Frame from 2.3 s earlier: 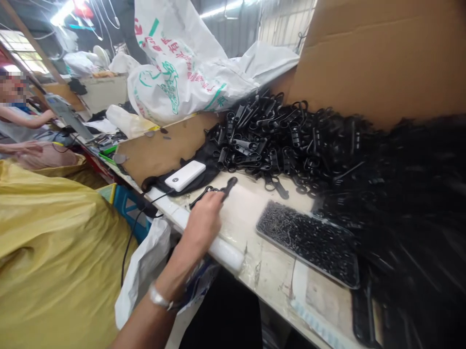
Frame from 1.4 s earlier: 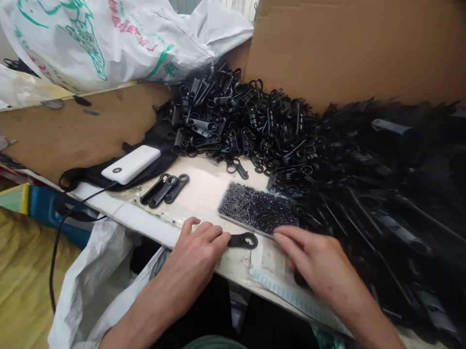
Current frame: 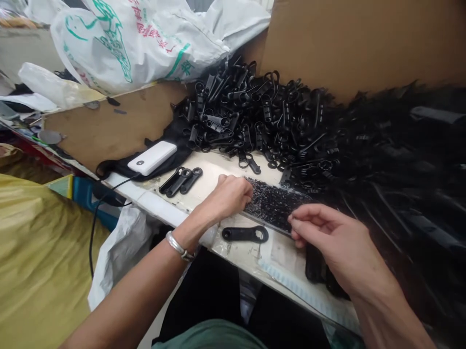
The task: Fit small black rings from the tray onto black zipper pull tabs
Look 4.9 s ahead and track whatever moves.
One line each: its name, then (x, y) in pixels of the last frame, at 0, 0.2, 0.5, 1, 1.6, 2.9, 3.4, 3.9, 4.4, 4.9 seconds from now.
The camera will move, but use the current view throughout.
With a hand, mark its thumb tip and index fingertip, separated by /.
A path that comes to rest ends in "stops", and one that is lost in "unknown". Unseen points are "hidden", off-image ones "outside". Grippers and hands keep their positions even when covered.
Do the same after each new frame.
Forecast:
small black ring: (291, 218) (294, 223) (299, 232) (284, 229) (274, 235) (274, 239) (270, 234) (266, 229) (274, 244) (265, 240)
left hand: (245, 195)/(245, 205) (241, 194)/(244, 203) (251, 199)/(251, 209) (266, 215)/(263, 207) (276, 242)/(270, 227) (279, 243)/(273, 229) unknown
right hand: (289, 220)/(292, 216) (294, 225)/(297, 220) (299, 232)/(301, 228) (286, 230)/(286, 223) (280, 243)/(278, 240) (279, 243)/(276, 244) unknown

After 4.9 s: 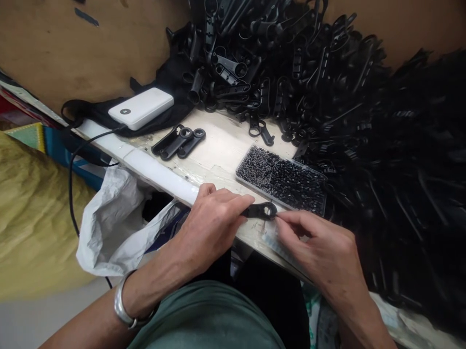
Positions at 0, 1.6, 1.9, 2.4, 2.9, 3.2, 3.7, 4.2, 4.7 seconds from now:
left hand: (241, 214)/(250, 213) (238, 213)/(250, 216) (239, 214)/(251, 215) (236, 214)/(248, 217) (231, 215)/(252, 221) (232, 216)/(251, 224) (241, 217)/(253, 225) (241, 219)/(256, 224) (235, 212)/(246, 220)
right hand: (282, 220)/(277, 224) (285, 221)/(283, 229) (287, 227)/(281, 229) (271, 223)/(270, 237) (270, 223)/(265, 227) (271, 222)/(274, 237) (285, 232)/(271, 238) (278, 223)/(277, 237) (277, 228)/(263, 233)

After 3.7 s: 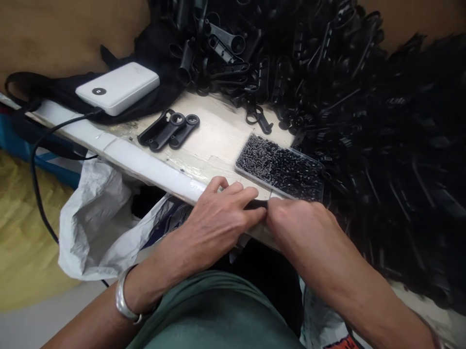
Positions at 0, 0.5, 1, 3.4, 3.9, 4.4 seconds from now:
black zipper pull tab: (184, 131) (184, 131) (184, 131) (184, 131) (188, 134) (269, 226)
left hand: (245, 212)/(257, 219) (245, 213)/(260, 217) (239, 207)/(250, 215) (167, 142)/(169, 143) (178, 143)/(180, 150) (260, 226)/(262, 219)
right hand: (288, 223)/(276, 231) (281, 215)/(281, 230) (281, 220)/(268, 226) unknown

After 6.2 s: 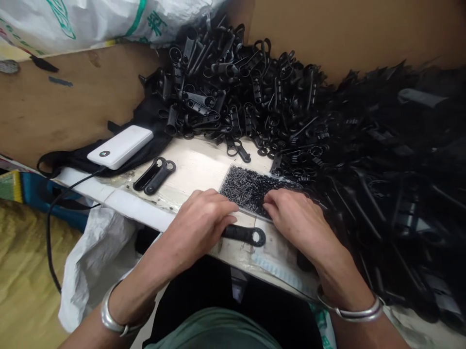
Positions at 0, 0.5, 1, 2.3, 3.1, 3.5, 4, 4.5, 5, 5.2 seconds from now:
small black ring: hidden (278, 207) (285, 209) (274, 206) (271, 211) (271, 214) (270, 215) (273, 215) (272, 226) (266, 239)
left hand: (233, 217)/(236, 220) (243, 193)/(245, 205) (243, 189)/(249, 200) (281, 211)/(263, 204) (272, 212)/(266, 211) (272, 215)/(262, 209) (273, 218)/(264, 213) (276, 220)/(270, 217) (245, 235)/(255, 225) (230, 241)/(241, 236)
right hand: (270, 204)/(269, 211) (281, 207)/(281, 206) (289, 211)/(286, 204) (277, 206)/(276, 201) (279, 216)/(274, 214) (280, 217)/(279, 217) (278, 222)/(273, 221) (279, 222)/(275, 221) (278, 230)/(274, 231) (274, 242)/(268, 243)

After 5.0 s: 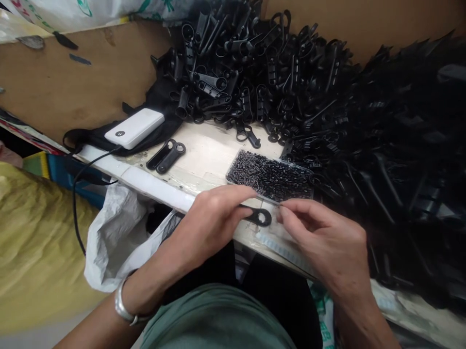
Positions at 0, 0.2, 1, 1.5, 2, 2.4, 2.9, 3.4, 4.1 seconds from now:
black zipper pull tab: (253, 214) (252, 215) (248, 216) (246, 216) (246, 217) (245, 213) (250, 214) (261, 212) (276, 223)
small black ring: (279, 205) (272, 216) hidden hidden hidden hidden hidden hidden hidden
left hand: (251, 210)/(261, 201) (236, 218)/(247, 214) (239, 220)/(243, 221) (240, 221)/(244, 222) (236, 219)/(241, 228) (236, 217)/(240, 230) (239, 222)/(253, 223) (233, 223)/(263, 222) (257, 241)/(278, 233)
right hand: (285, 208)/(280, 208) (279, 219)/(273, 220) (269, 224)/(263, 228) (265, 223)/(259, 227) (272, 225)/(265, 232) (273, 224)/(262, 230) (266, 217)/(265, 225) (297, 228)/(289, 212) (290, 222)/(281, 209)

